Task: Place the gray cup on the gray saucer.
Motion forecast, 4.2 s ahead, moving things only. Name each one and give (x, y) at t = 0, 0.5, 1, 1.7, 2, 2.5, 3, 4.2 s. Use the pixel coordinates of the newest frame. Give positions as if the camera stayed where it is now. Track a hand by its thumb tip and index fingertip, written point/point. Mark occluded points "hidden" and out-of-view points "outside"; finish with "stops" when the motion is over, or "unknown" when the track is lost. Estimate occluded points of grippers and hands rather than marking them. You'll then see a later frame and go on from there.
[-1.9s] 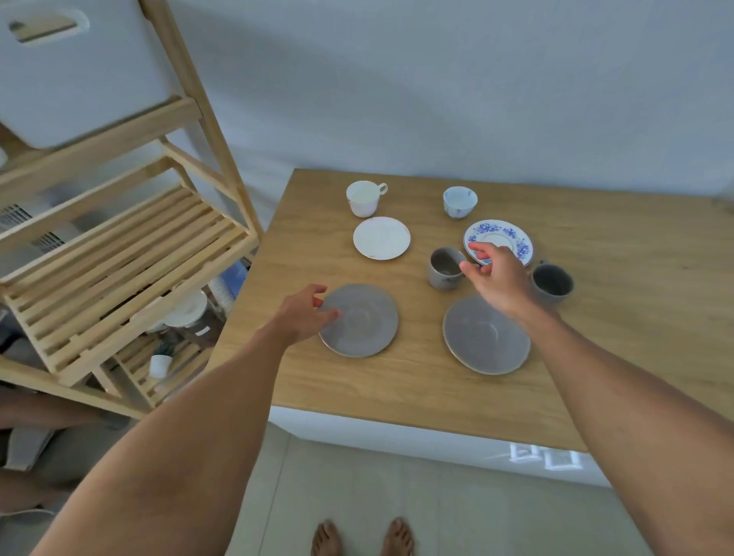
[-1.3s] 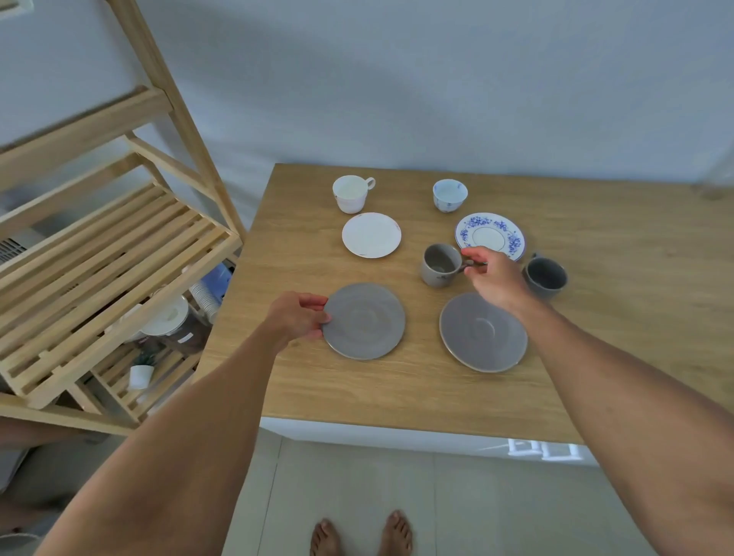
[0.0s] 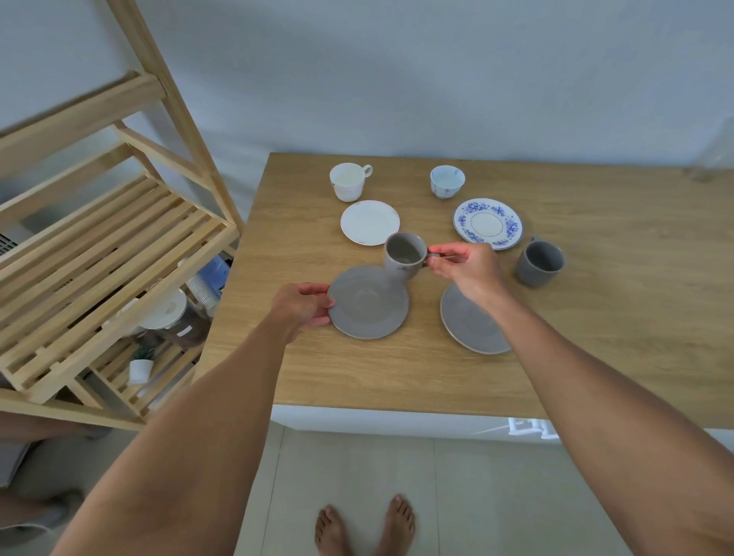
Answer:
gray cup: (405, 254) (368, 286) stops
left hand: (335, 303)/(331, 291) (334, 303)/(331, 291) (334, 304)/(329, 292) (324, 289)/(321, 276) (387, 293)/(377, 281) (469, 308)/(453, 301) (452, 309)/(441, 302) (448, 312)/(443, 303)
right hand: (430, 264)/(429, 251) (394, 292)/(394, 280) (390, 298)/(392, 283) (439, 303)/(448, 283) (499, 301)/(506, 281) (578, 274)/(580, 258) (567, 276)/(563, 259) (538, 283)/(552, 252)

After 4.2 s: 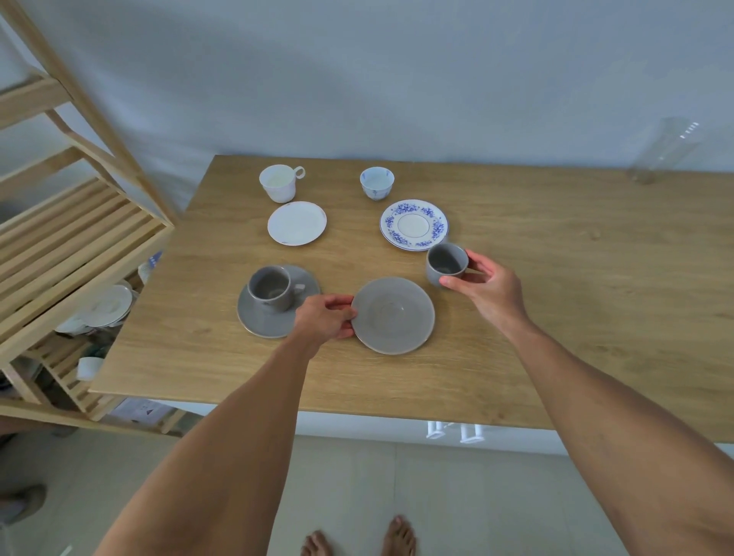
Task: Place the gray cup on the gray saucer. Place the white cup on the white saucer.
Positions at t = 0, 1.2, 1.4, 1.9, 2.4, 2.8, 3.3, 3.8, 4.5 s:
gray cup: (446, 265) (415, 278) (400, 297) (393, 304) stops
left hand: (356, 312)/(355, 303) (356, 314)/(354, 304) (355, 316)/(353, 305) (354, 316)/(353, 305) (345, 311)/(344, 304) (319, 278)/(320, 271) (255, 203)/(259, 202) (256, 208)/(255, 206) (274, 220)/(273, 215)
right hand: (439, 283)/(460, 253) (411, 301)/(431, 264) (397, 319)/(415, 282) (386, 327)/(407, 287) (384, 320)/(413, 277) (366, 264)/(384, 238) (310, 190)/(317, 173) (304, 167)/(308, 160) (297, 174)/(298, 167)

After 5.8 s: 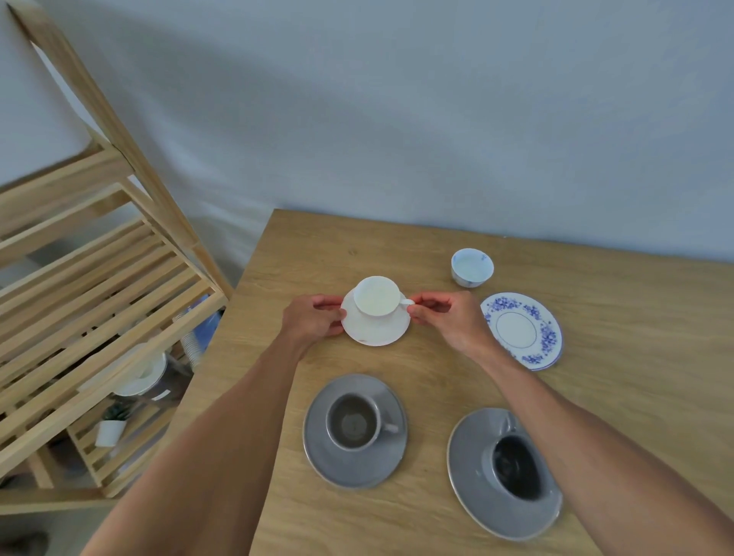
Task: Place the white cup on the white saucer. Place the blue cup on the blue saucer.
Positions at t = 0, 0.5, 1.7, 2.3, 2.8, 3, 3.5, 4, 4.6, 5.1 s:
small light blue cup: (471, 267) (471, 267) (471, 267) (471, 267) (475, 265) (491, 264) (527, 299) (529, 321) stops
left hand: (345, 316)/(342, 303) (340, 316)/(337, 305) (497, 322)/(482, 306) (493, 323)/(486, 312) (490, 322)/(480, 313) (491, 321)/(480, 311) (491, 322)/(485, 311) (491, 324)/(484, 312) (490, 322)/(482, 312) (487, 313)/(480, 301)
right hand: (410, 309)/(408, 299) (414, 315)/(415, 299) (527, 304)/(540, 272) (487, 287)/(492, 250) (483, 282)/(486, 249) (500, 281)/(503, 249) (538, 320)/(544, 283) (541, 347)/(548, 304) (541, 351)/(548, 305) (561, 304)/(560, 291)

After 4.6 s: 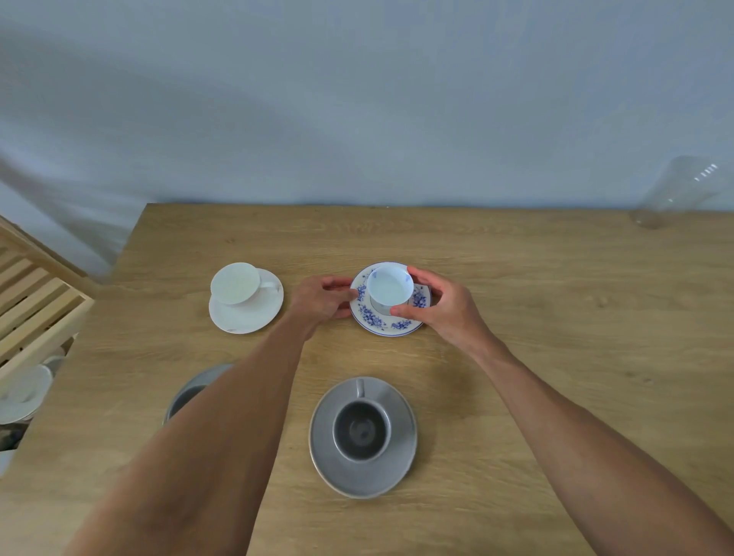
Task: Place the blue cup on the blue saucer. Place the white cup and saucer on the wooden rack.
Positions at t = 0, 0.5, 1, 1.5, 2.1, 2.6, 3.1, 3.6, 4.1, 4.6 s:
white cup: (236, 285) (236, 285) (236, 285) (236, 285) (224, 285) (67, 326) outside outside outside outside
white saucer: (245, 302) (245, 302) (245, 302) (245, 302) (235, 303) (93, 343) outside outside outside outside
left hand: (358, 294)/(354, 284) (340, 286)/(337, 275) (226, 303)/(227, 289) (194, 303)/(194, 298) (201, 307)/(203, 298) (42, 358)/(53, 343) outside outside outside outside
right hand: (390, 315)/(407, 270) (397, 268)/(401, 255) (291, 288)/(294, 275) (291, 297)/(294, 291) (264, 292)/(267, 290) (133, 324)/(138, 318) outside outside outside outside

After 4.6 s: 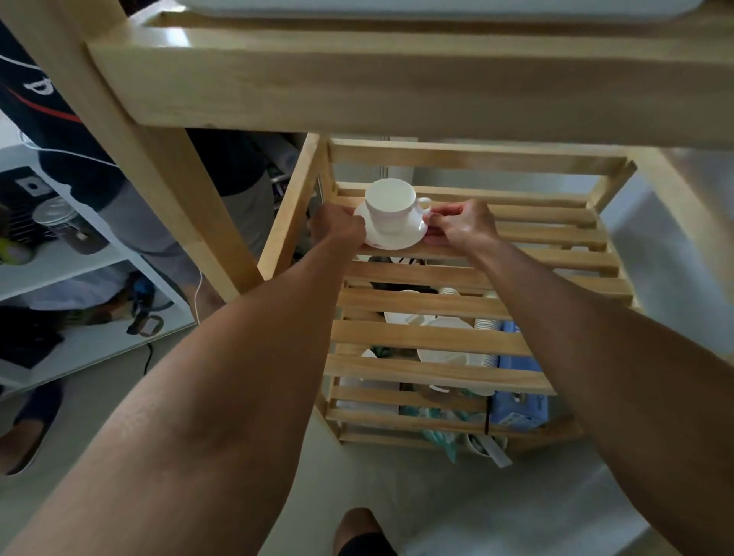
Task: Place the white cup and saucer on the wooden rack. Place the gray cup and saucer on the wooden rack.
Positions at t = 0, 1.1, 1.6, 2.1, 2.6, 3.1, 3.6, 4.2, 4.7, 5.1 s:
gray cup: hidden hidden hidden hidden hidden outside outside (446, 336) (398, 287) (384, 286)
gray saucer: outside outside outside outside outside outside outside (436, 356) (397, 307) (384, 307)
left hand: (353, 222)/(347, 213) (370, 257)/(360, 249) (669, 531)/(659, 521) unknown
right hand: (423, 218)/(427, 214) (457, 287)/(456, 284) outside unknown

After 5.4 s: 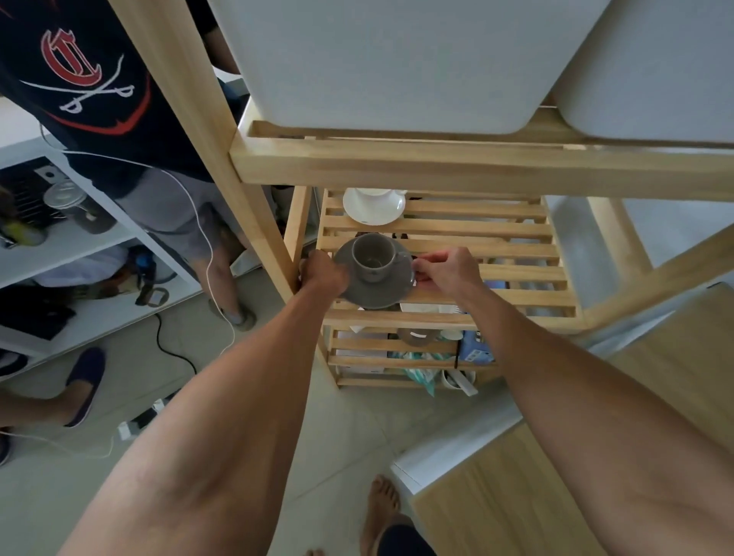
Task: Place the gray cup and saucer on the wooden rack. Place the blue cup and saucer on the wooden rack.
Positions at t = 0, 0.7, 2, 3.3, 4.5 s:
small light blue cup: hidden hidden outside (520, 304) (494, 206)
blue floral saucer: hidden hidden outside (508, 315) (488, 217)
left hand: (336, 268)/(328, 265) (393, 306)/(388, 299) outside (464, 322)/(463, 310) (459, 231)/(466, 221)
right hand: (412, 266)/(419, 262) (525, 354)/(525, 352) outside (556, 338)/(558, 329) (523, 215)/(526, 209)

